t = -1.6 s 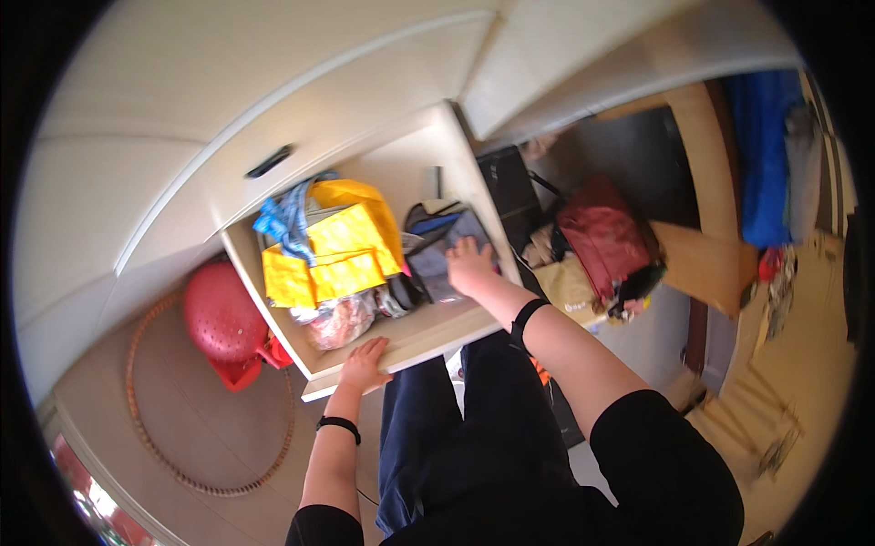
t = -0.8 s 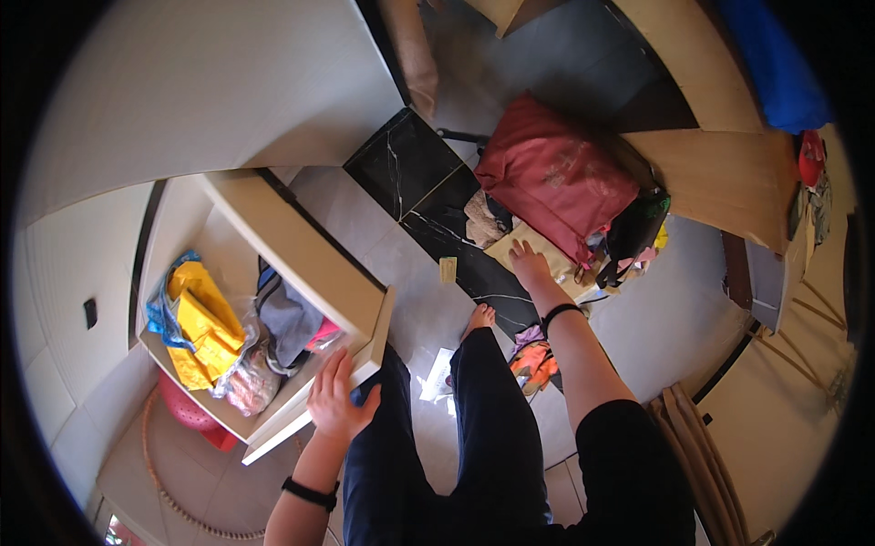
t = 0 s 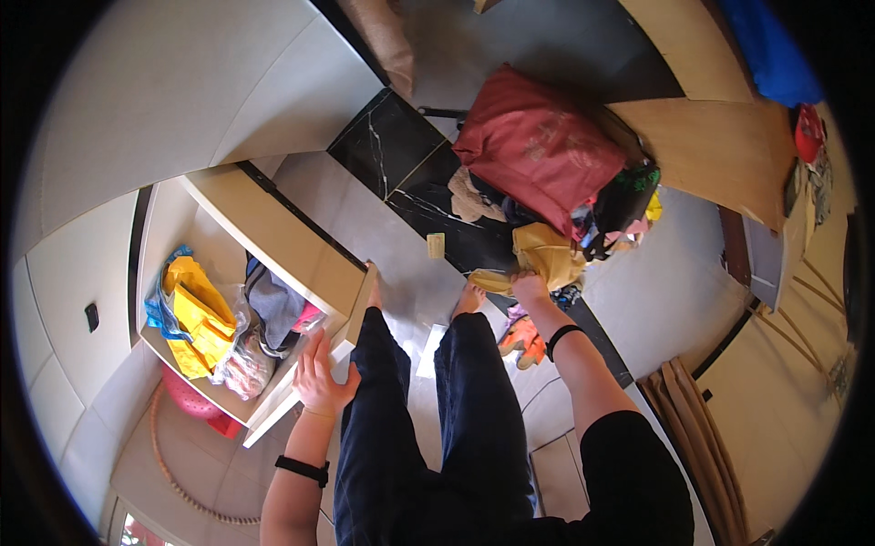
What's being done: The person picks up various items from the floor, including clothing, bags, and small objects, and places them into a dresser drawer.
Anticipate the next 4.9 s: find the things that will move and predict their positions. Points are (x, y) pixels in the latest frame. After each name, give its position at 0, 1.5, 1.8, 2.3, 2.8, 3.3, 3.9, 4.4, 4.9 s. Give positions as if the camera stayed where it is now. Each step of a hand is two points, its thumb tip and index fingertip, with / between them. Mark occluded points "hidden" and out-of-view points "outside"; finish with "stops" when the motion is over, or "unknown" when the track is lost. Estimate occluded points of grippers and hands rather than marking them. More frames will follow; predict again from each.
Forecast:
tan tote bag: (544, 255) (505, 353) (474, 443) (501, 519) (520, 538) (493, 502) (525, 447) (544, 438) (570, 441)
left hand: (347, 364)/(327, 337) (409, 403)/(391, 358) (456, 446)/(452, 421) (423, 521)/(439, 483) (416, 518)/(437, 477) (425, 506)/(449, 464) (461, 456)/(467, 432) (474, 455)/(486, 429) (531, 477)/(532, 428)
right hand: (519, 284)/(520, 281) (508, 411)/(528, 389) (438, 484)/(469, 465) (567, 508)/(585, 492) outside/(589, 537) (466, 512)/(475, 495) (510, 457)/(510, 446) (490, 475)/(498, 458) (529, 459)/(523, 452)

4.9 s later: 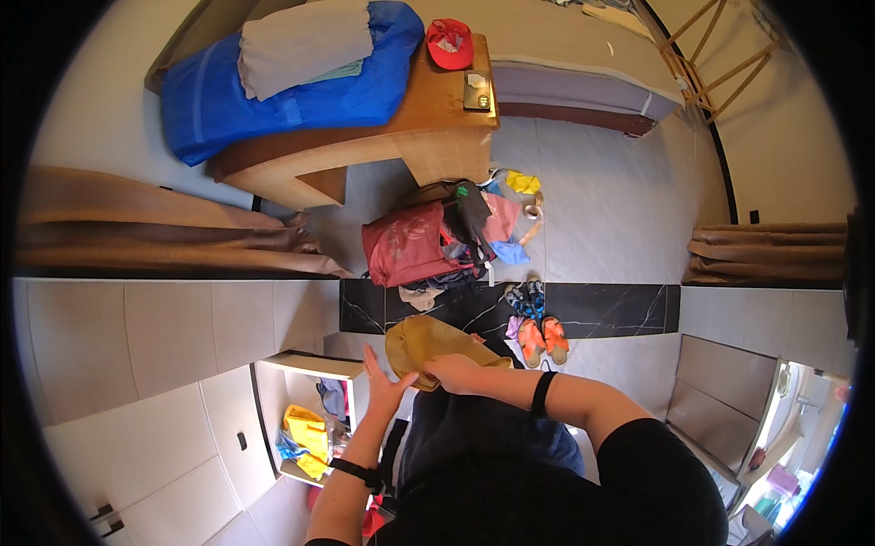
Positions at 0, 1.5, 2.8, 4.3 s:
tan tote bag: (435, 349) (411, 382) (361, 394) (421, 371)
left hand: (414, 374)/(377, 345) (392, 398)/(390, 382) (260, 437)/(255, 437) (260, 433)/(262, 432)
right hand: (437, 376)/(433, 375) (450, 420)/(432, 428) (353, 398)/(358, 390) (406, 381)/(413, 372)

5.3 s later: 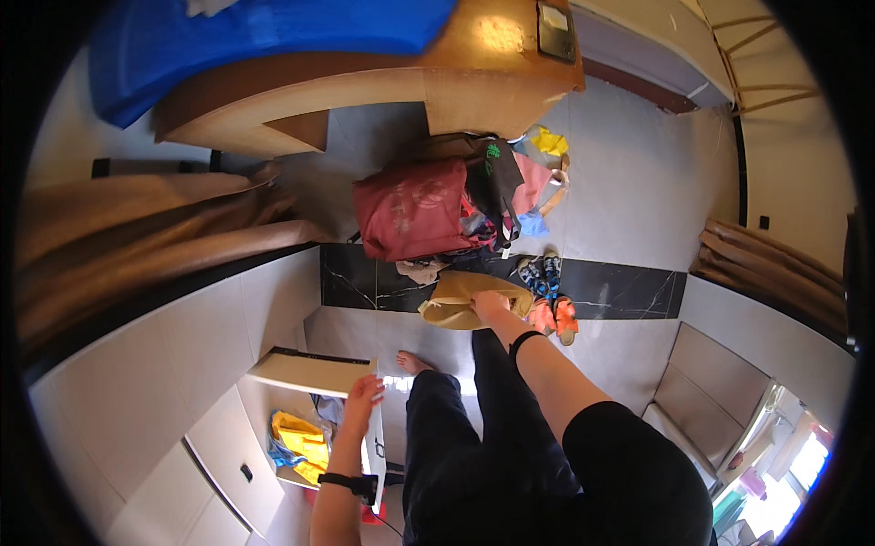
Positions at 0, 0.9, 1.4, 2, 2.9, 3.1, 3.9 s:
tan tote bag: (469, 300) (524, 300) stops
large red tote bag stuffed with bags: (413, 210) (413, 249) (435, 326) (425, 326) (473, 298) (484, 307) (605, 278)
left hand: (375, 383)/(375, 376) (380, 357)/(374, 345) (397, 348)/(398, 342) (386, 345)/(393, 344) (462, 328)/(458, 321) (471, 339)/(473, 332) (596, 313)/(591, 308)
right hand: (469, 304)/(476, 302) (399, 274)/(403, 260) (453, 336)/(447, 313) (476, 304)/(486, 285) (565, 239)/(570, 208) (577, 205)/(577, 180) (630, 178)/(623, 165)

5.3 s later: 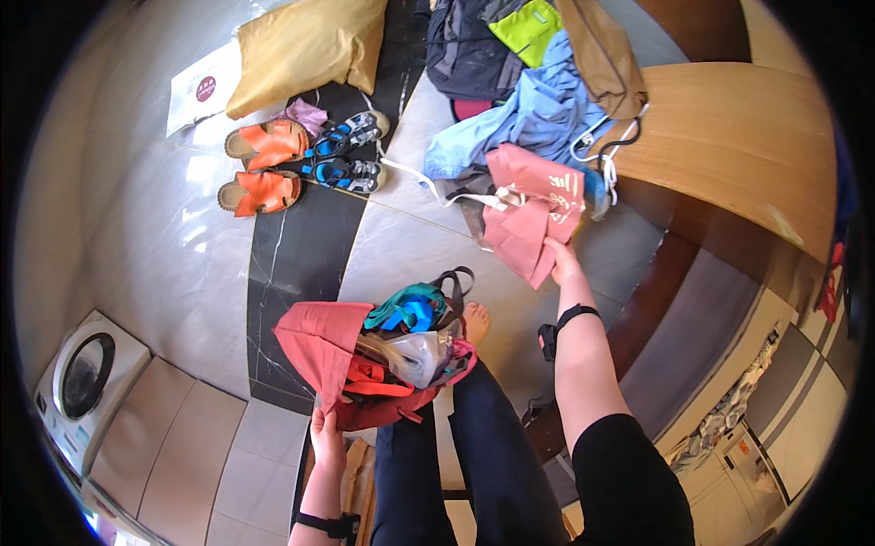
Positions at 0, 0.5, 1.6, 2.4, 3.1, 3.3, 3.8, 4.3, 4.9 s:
large red tote bag stuffed with bags: (361, 360) (347, 389) outside (153, 512) (39, 361) hidden hidden hidden hidden
pink and dark brown gift bags: (529, 212) (531, 243) hidden hidden hidden hidden hidden hidden hidden
left hand: (331, 407)/(333, 399) (307, 421)/(310, 426) unknown
right hand: (544, 238)/(553, 225) (546, 280)/(552, 255) unknown

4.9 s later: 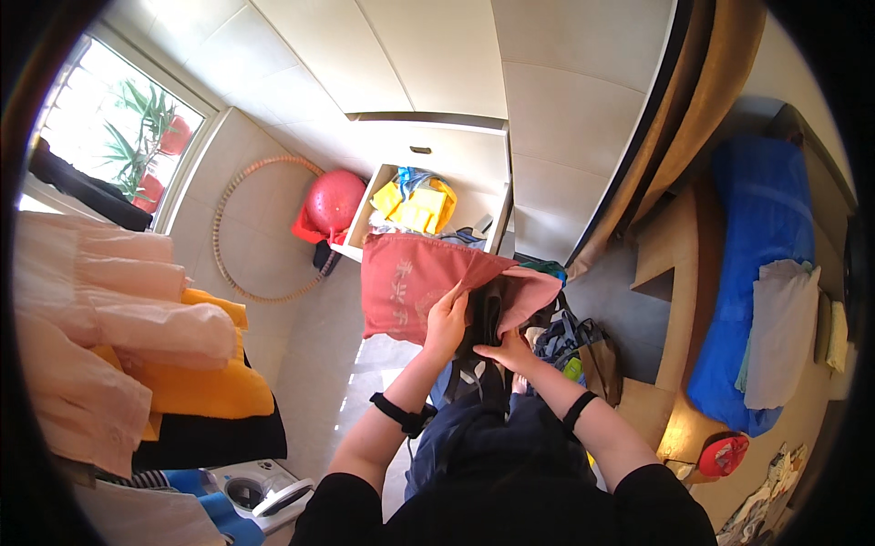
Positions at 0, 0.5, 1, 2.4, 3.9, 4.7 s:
large red tote bag stuffed with bags: (421, 287) (450, 225) (461, 215) (456, 219) (490, 195) hidden
pink and dark brown gift bags: (489, 314) (473, 266) (421, 230) (420, 245) hidden hidden
white drawer with black handle: (428, 212) (428, 212) (428, 212) (422, 218) (450, 195) (449, 190)
left hand: (463, 296)/(464, 284) (479, 236)/(483, 231) (468, 244)/(475, 241) (399, 285)/(410, 260) (441, 201)/(448, 202) (444, 271)/(449, 274)
right hand: (478, 351)/(498, 315) (456, 276)/(467, 274) (442, 229)/(434, 229) (425, 275)/(429, 244) (484, 315)/(500, 304) (481, 414)/(497, 416)

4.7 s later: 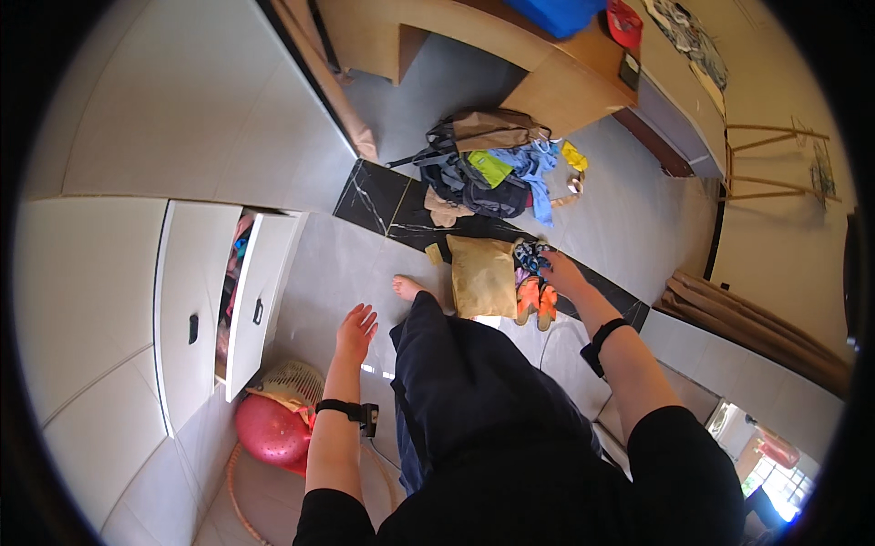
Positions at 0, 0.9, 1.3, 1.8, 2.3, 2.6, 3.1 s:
empty white drawer with black handle: (193, 325) (193, 325) (193, 323) (202, 316) (215, 329) (208, 370) (241, 356)
left hand: (359, 313)/(361, 305) (280, 309)/(264, 303) (205, 325)/(207, 327) (207, 322)/(209, 323) (263, 349)/(272, 345) (254, 363)/(241, 349) (314, 360)/(313, 354)
right hand: (540, 271)/(542, 252) (443, 309)/(441, 294) (383, 304)/(374, 284) (435, 311)/(431, 292) (416, 314)/(407, 295) (429, 310)/(418, 292) (497, 299)/(491, 280)

